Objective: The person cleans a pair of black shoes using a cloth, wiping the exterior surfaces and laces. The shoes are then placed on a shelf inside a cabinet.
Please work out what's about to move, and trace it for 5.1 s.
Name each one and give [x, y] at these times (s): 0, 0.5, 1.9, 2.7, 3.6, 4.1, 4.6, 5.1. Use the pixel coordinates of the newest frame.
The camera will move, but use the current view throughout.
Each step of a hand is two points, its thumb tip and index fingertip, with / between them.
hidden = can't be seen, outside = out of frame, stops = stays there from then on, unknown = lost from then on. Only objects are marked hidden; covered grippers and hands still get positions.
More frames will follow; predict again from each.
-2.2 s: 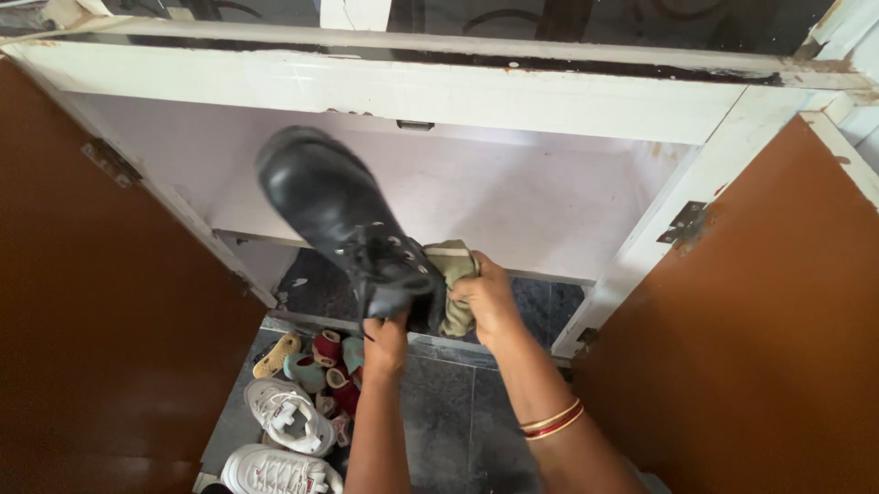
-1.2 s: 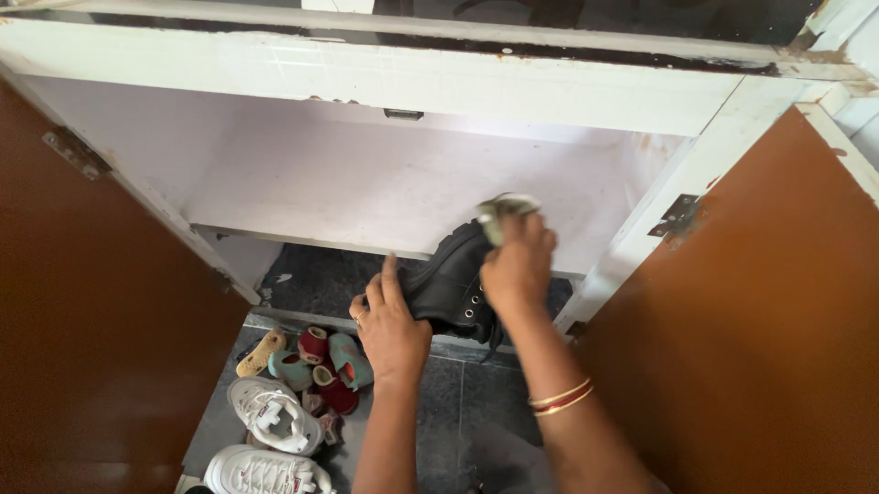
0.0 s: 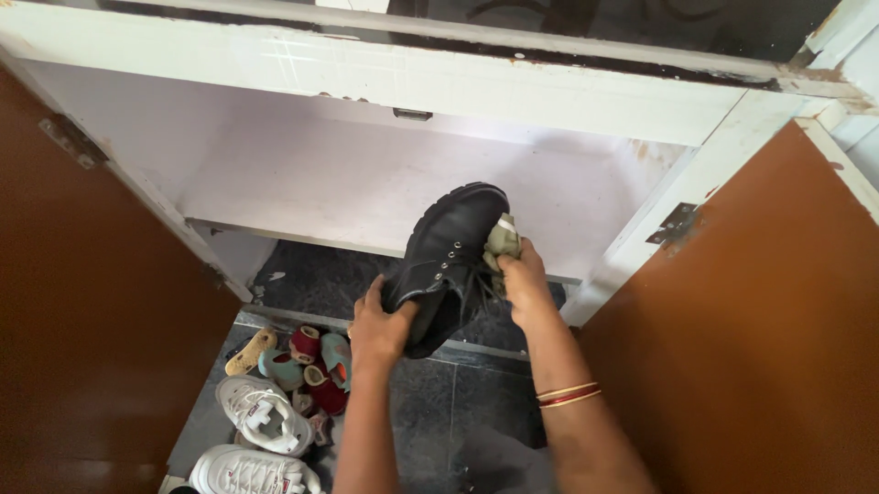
black lace-up work shoe: [446, 263] [411, 239] [300, 231] [239, 161] [224, 161] [200, 163] stops
olive green cloth: [501, 247] [474, 279] [342, 316] [250, 208] [262, 210] [265, 201] [263, 335] outside
left hand: [412, 304]/[375, 275] [385, 288]/[372, 274] [284, 275]/[269, 272] [264, 246]/[234, 221] [263, 254]/[217, 211] [265, 274]/[240, 246] [281, 437]/[266, 420] outside
right hand: [501, 257]/[500, 239] [468, 268]/[462, 257] [313, 315]/[326, 275] [230, 204]/[245, 177] [258, 214]/[246, 183] [261, 213]/[274, 192] [280, 340]/[260, 321] outside

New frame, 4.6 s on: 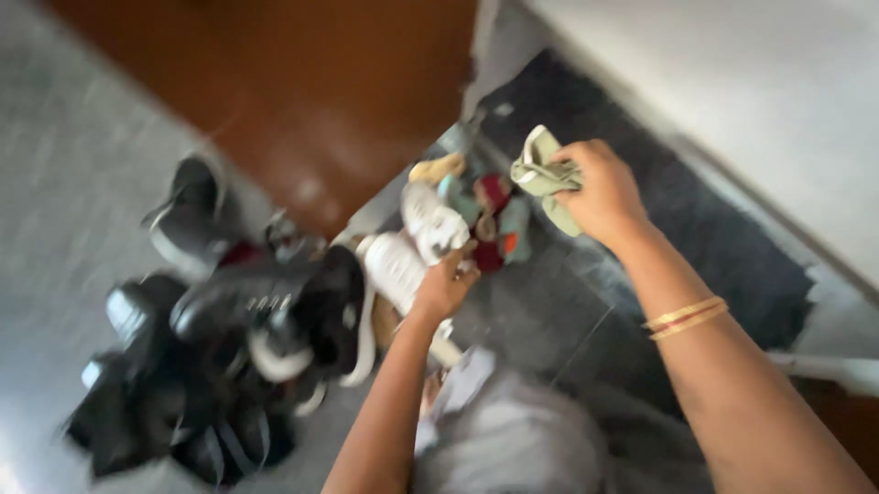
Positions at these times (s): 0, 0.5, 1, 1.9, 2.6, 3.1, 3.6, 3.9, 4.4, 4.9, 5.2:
black lace-up work shoe: [254, 299] [254, 299] [229, 333] [188, 325] [525, 208] [805, 162] [690, 147] [761, 163] [681, 170] [767, 195] [728, 188]
olive green cloth: [547, 178] [344, 335] [363, 336] [352, 310] [575, 219] [791, 212] [716, 177] outside [697, 156] [679, 174] outside
left hand: [474, 276]/[468, 251] [373, 391]/[373, 377] [286, 344]/[322, 319] [232, 360]/[246, 333] [405, 244]/[483, 197] [676, 198]/[716, 189] [644, 178]/[669, 182] [713, 239]/[708, 231] [672, 262]/[669, 228] [702, 279]/[690, 250] [708, 274]/[682, 242]
right hand: [557, 196]/[555, 162] [349, 334]/[353, 300] [363, 335]/[373, 305] [357, 312]/[362, 281] [576, 240]/[586, 193] [760, 223]/[770, 200] [691, 222]/[719, 188] outside [694, 215]/[687, 181] [674, 223]/[668, 200] outside

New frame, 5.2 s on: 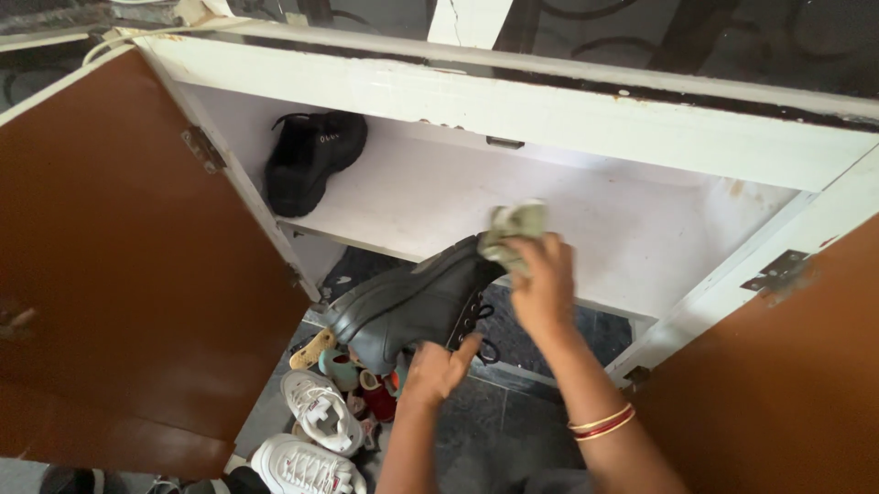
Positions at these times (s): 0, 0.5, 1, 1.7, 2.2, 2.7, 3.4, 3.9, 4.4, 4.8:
black lace-up work shoe: [416, 302] [418, 301] [423, 306] [424, 303] [432, 274] [430, 289] [422, 297] [400, 305] [439, 273] [375, 284]
olive green cloth: [512, 233] [450, 258] [472, 260] [462, 262] [497, 271] [474, 253] [506, 244] [482, 257] [500, 252] [441, 351]
left hand: [476, 339]/[458, 322] [478, 333]/[469, 314] [487, 341]/[479, 319] [453, 311]/[462, 295] [375, 313]/[421, 285] [423, 305]/[466, 300] [459, 323]/[454, 299] [440, 333]/[434, 312] [408, 311]/[436, 298] [339, 322]/[345, 319]
right hand: [514, 267]/[508, 239] [469, 296]/[454, 267] [473, 293]/[464, 270] [474, 303]/[457, 278] [496, 294]/[494, 269] [491, 286]/[481, 253] [510, 270]/[496, 242] [484, 288]/[472, 253] [493, 283]/[505, 243] [443, 356]/[439, 326]

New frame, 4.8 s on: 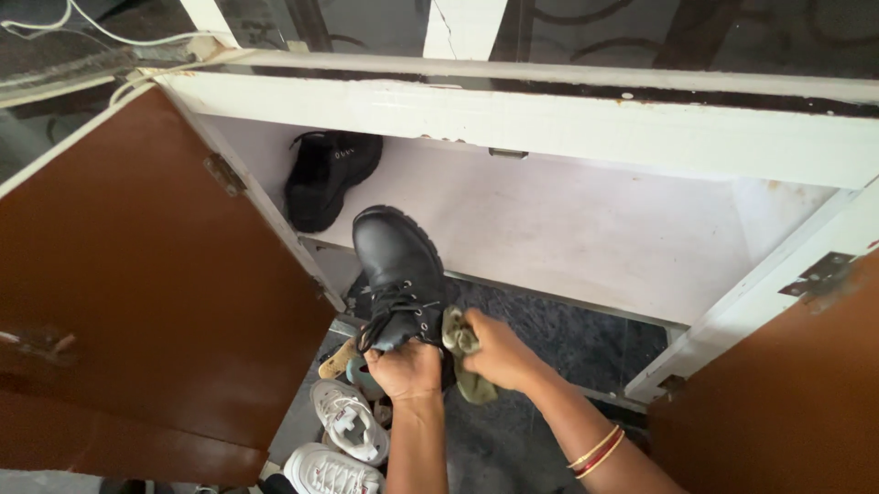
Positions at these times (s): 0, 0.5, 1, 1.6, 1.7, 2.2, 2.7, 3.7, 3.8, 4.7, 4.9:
black lace-up work shoe: [401, 285] [478, 281] [396, 289] [440, 294] [431, 297] [422, 301] [430, 296] [429, 277] [431, 280] [432, 253] [391, 259]
olive green cloth: [466, 354] [536, 257] [464, 363] [456, 289] [461, 284] [446, 299] [450, 299] [493, 357] [495, 360] [483, 297] [448, 351]
left hand: [365, 322]/[371, 320] [426, 314]/[455, 296] [363, 328]/[371, 309] [435, 317]/[465, 293] [419, 322]/[460, 295] [459, 326]/[468, 307] [462, 334]/[472, 303] [351, 325]/[382, 301] [344, 331]/[383, 302] [423, 292]/[437, 277] [382, 296]/[395, 283]
right hand: [467, 359]/[464, 329] [524, 280]/[538, 248] [457, 366]/[462, 327] [471, 318]/[462, 288] [479, 315]/[472, 286] [477, 328]/[455, 306] [475, 322]/[457, 308] [481, 314]/[460, 327] [485, 310]/[460, 324] [468, 313]/[482, 275] [445, 367]/[439, 325]

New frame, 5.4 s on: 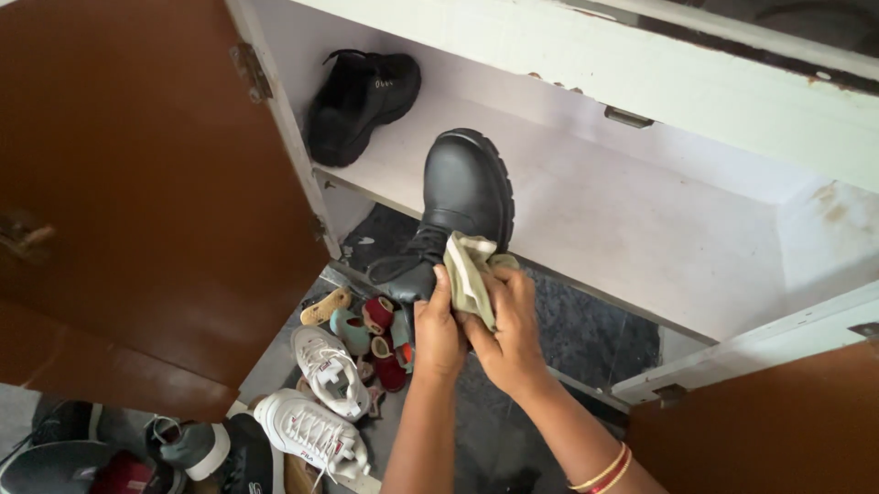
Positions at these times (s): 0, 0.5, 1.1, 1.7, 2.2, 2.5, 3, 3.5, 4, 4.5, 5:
black lace-up work shoe: [453, 222] [381, 253] [439, 261] [402, 234] [428, 230] [467, 225] [506, 270] [525, 282] [503, 299] [486, 281] [392, 213]
olive green cloth: [472, 274] [473, 300] [512, 320] [484, 278] [507, 326] [520, 291] [525, 292] [544, 253] [547, 296] [492, 377] [421, 271]
left hand: [434, 269]/[467, 274] [337, 289]/[356, 255] [377, 285]/[396, 257] [391, 268]/[405, 239] [401, 257]/[415, 238] [468, 265]/[451, 259] [510, 306]/[504, 279] [481, 301]/[482, 273] [456, 300]/[415, 281] [469, 294]/[423, 281] [409, 281]/[383, 256]
right hand: [463, 316]/[472, 276] [479, 331]/[486, 305] [550, 263]/[493, 260] [486, 301]/[500, 272] [518, 300]/[523, 287] [513, 283]/[535, 261] [487, 304]/[530, 257] [525, 265]/[532, 244] [536, 259]/[555, 249] [462, 336]/[498, 301] [401, 246]/[437, 235]

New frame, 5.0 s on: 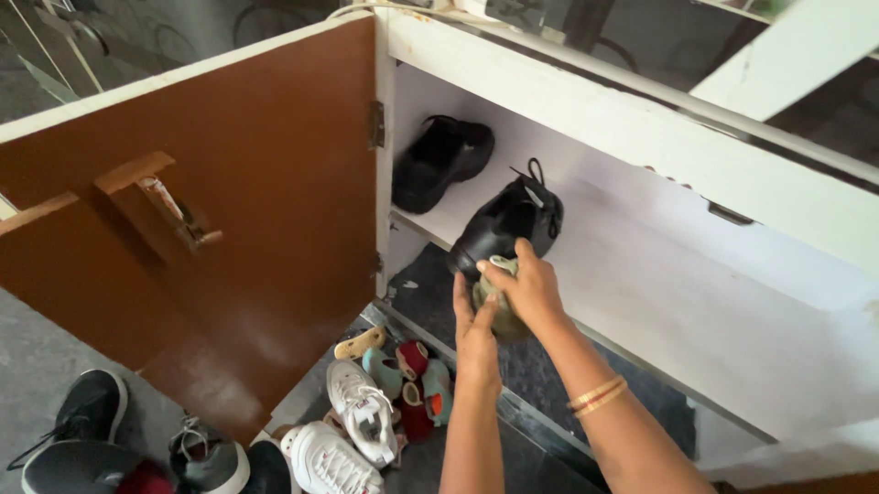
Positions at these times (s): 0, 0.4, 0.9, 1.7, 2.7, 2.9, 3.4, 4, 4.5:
black lace-up work shoe: [508, 226] [487, 174] [476, 187] [476, 187] hidden hidden hidden hidden hidden
olive green cloth: [496, 292] [481, 245] [477, 263] [376, 434] outside outside outside outside outside
left hand: [492, 296]/[463, 273] [481, 295]/[464, 281] [468, 298]/[456, 289] [353, 438]/[362, 409] outside outside outside outside outside
right hand: [483, 266]/[515, 263] [463, 217]/[488, 206] [470, 231]/[497, 215] [394, 429]/[389, 374] outside outside outside outside outside

